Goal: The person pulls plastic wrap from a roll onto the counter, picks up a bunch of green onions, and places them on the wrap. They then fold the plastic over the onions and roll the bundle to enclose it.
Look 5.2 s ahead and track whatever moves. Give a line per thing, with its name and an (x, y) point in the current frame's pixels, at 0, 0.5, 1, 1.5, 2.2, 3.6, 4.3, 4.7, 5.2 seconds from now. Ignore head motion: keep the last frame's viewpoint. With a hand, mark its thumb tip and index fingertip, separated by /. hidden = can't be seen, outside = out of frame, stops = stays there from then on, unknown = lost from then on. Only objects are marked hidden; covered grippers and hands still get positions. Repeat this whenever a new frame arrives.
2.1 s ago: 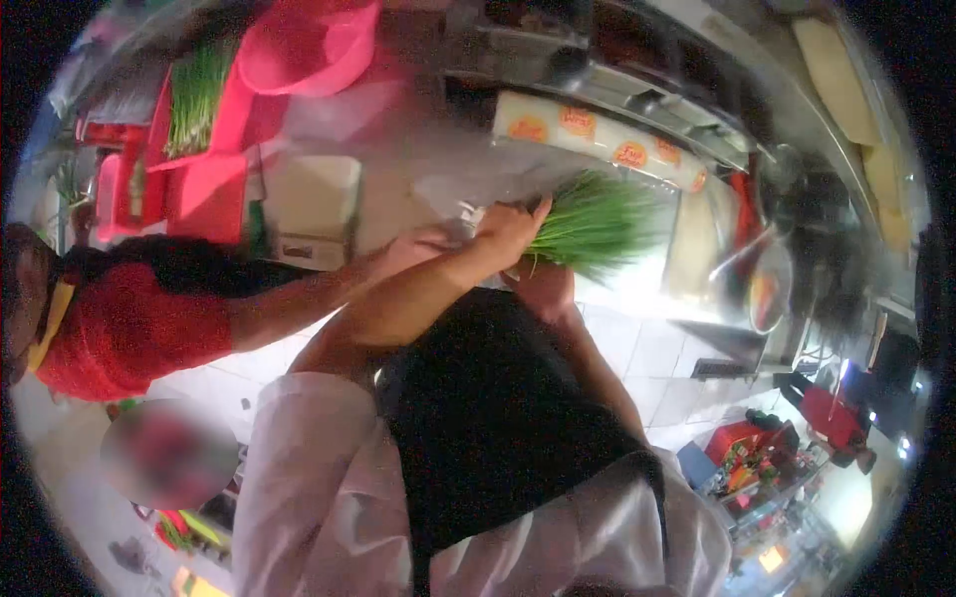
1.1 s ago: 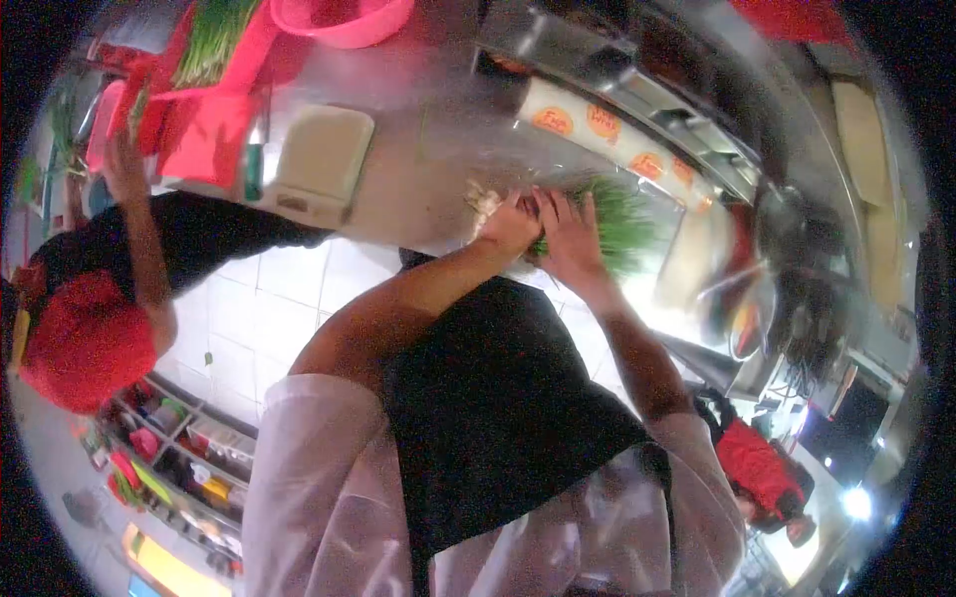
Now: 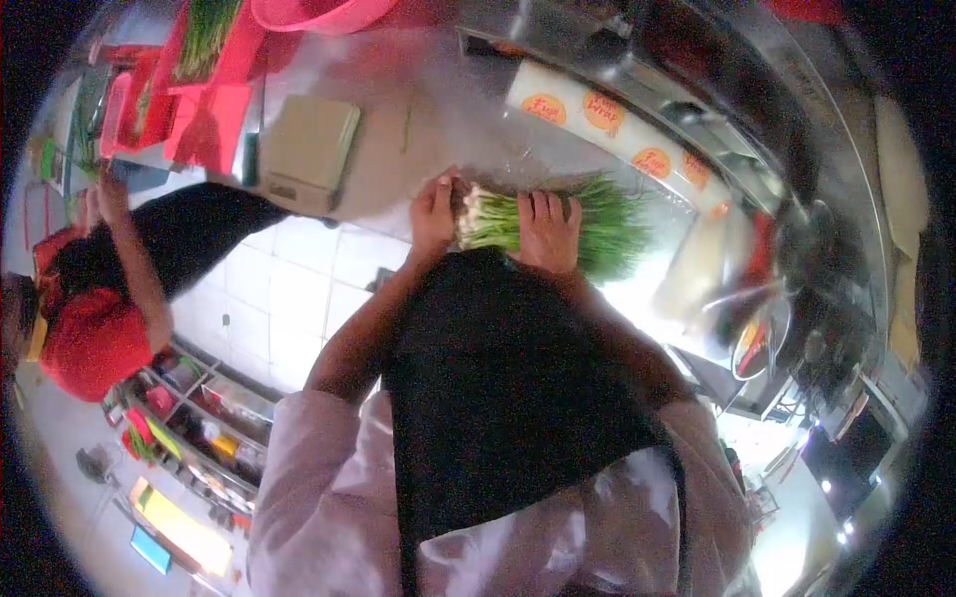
bunch of green onions: (550, 224) (545, 222) (530, 220) (523, 220) (524, 221) (535, 229) stops
left hand: (447, 172)/(456, 168) (443, 173)/(458, 171) (427, 167)/(442, 166) (445, 181)/(448, 174) (429, 181)/(444, 185) (386, 183)/(366, 147) (438, 245)/(411, 243) (459, 242)/(422, 236) (457, 241)/(413, 236)
right hand: (509, 246)/(524, 190) (500, 244)/(515, 190) (493, 243)/(500, 188) (486, 237)/(485, 182) (482, 239)/(487, 183) (481, 228)/(494, 192) (476, 231)/(491, 182) (470, 234)/(487, 180) (483, 234)/(496, 187)

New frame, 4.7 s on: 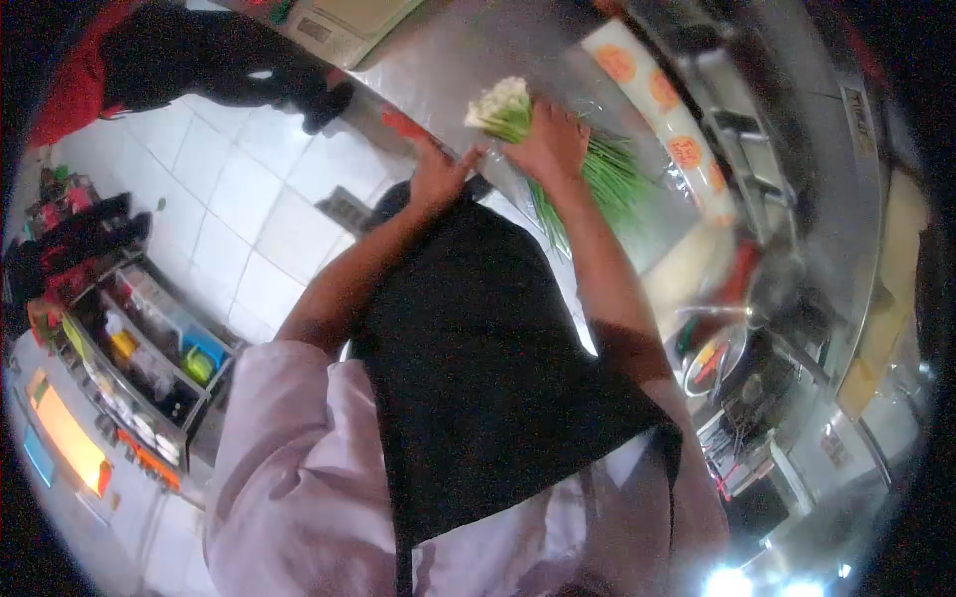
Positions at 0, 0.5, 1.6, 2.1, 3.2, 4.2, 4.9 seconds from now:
bunch of green onions: (565, 154) (566, 161) (590, 169) (585, 180) (580, 178) (588, 179) (598, 186)
left hand: (480, 148)/(435, 134) (479, 146)/(426, 131) (537, 124)/(573, 107) (520, 141)/(559, 115) (525, 148)/(564, 120) (541, 160)/(591, 129) (538, 173)/(596, 147)
right hand: (502, 140)/(541, 96) (514, 146)/(546, 107) (557, 168)/(574, 119) (568, 191)/(610, 136) (577, 211)/(616, 163) (588, 204)/(614, 165) (601, 233)/(643, 219)

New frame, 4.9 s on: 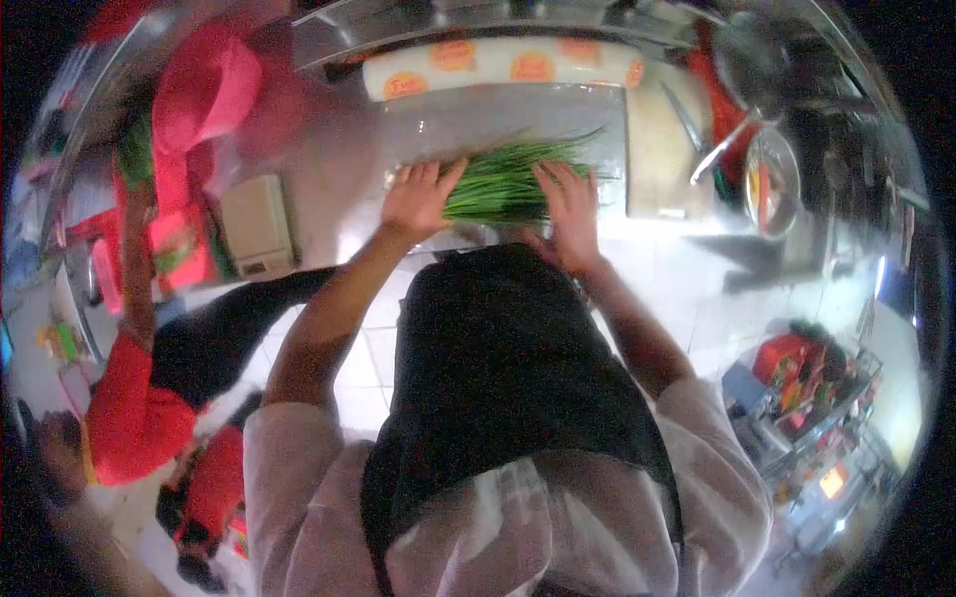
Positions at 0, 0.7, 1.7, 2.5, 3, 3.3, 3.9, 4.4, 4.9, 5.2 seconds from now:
right hand: (531, 215)/(544, 173) (516, 247)/(512, 237) (613, 236)/(606, 231) (603, 245)/(596, 247) (580, 242)/(573, 241) (553, 239)/(549, 242) (537, 255)/(535, 241) (538, 258)/(534, 254) (553, 245)/(539, 256) (504, 260)/(521, 214)

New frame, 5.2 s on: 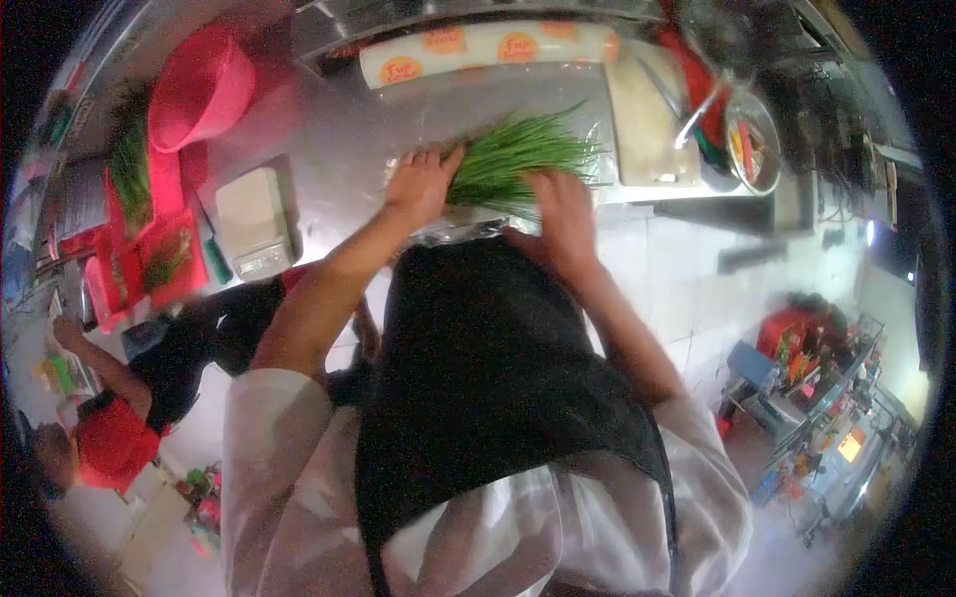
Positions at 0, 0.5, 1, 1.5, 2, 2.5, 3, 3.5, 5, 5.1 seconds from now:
bunch of green onions: (493, 167) (485, 168) (479, 168) (473, 174) (471, 173) (472, 172) (471, 169) (480, 168) (487, 163) (490, 164)
left hand: (451, 203)/(456, 147) (447, 201)/(452, 148) (450, 198)/(449, 145) (433, 228)/(427, 230) (425, 227)/(434, 233) (415, 218)/(428, 220) (409, 192)/(419, 193) (445, 212)/(446, 192) (477, 185)/(454, 139) (476, 184)/(453, 140)
right hand: (511, 220)/(524, 169) (490, 187)/(463, 136) (489, 195)/(462, 144) (489, 196)/(458, 147) (488, 195)/(457, 146) (488, 195)/(458, 146) (489, 191)/(458, 145) (492, 192)/(459, 144) (492, 189)/(469, 140) (500, 184)/(485, 135)

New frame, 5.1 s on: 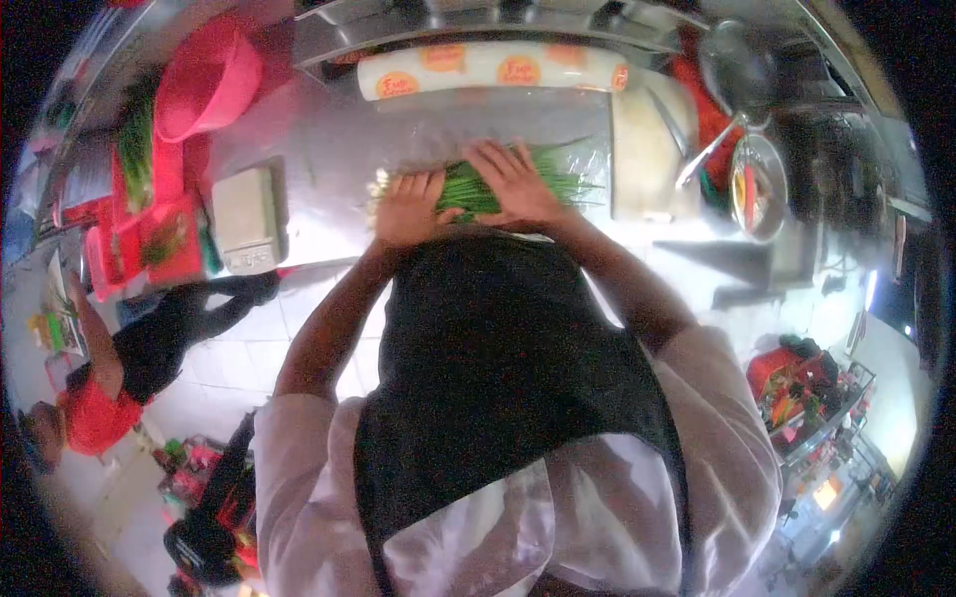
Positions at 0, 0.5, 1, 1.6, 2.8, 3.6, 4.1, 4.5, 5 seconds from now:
bunch of green onions: (475, 191) (479, 188) (481, 186) (480, 186) (483, 180) (478, 189) (474, 182) (470, 169) (459, 165)
sheet of clear plastic wrap: (487, 164) (491, 169) (493, 170) (493, 164) (490, 151) (490, 152) (485, 149) (480, 140) (473, 136)
left hand: (460, 209)/(441, 162) (459, 205)/(442, 167) (459, 205)/(444, 166) (459, 207)/(443, 165) (459, 204)/(449, 167) (457, 201)/(451, 168) (458, 183)/(445, 161) (458, 155)/(445, 147) (431, 153)/(411, 151)
right hand: (484, 212)/(472, 161) (522, 241)/(525, 228) (544, 232)/(546, 225) (589, 227)/(583, 216) (575, 169)/(588, 172) (496, 202)/(480, 159) (489, 194)/(482, 157) (483, 180)/(473, 149) (476, 174)/(465, 146)

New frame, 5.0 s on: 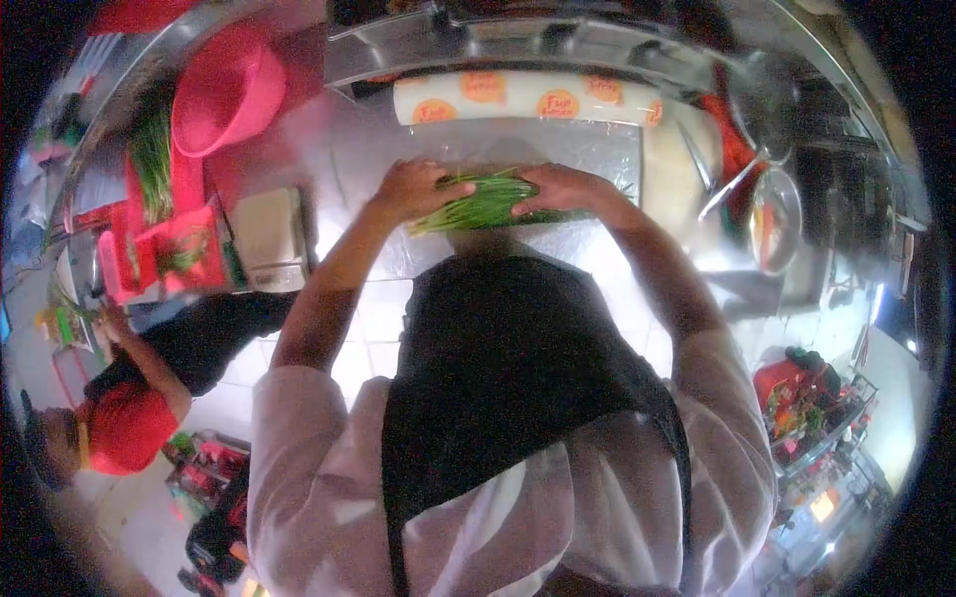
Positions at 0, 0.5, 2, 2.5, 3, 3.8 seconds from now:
bunch of green onions: (496, 199) (499, 200) (495, 192) (494, 188) (484, 177) (485, 179)
sheet of clear plastic wrap: (511, 170) (510, 173) (508, 162) (509, 161) (498, 157) (498, 152)
left hand: (470, 186)/(446, 179) (422, 161)/(413, 154) (463, 222)/(473, 178) (459, 213)/(453, 170) (455, 213)/(454, 154) (448, 209)/(439, 169)
right hand: (515, 210)/(503, 179) (515, 215)/(509, 186) (479, 226)/(466, 169) (483, 212)/(478, 170) (473, 203)/(478, 167) (479, 203)/(476, 155)

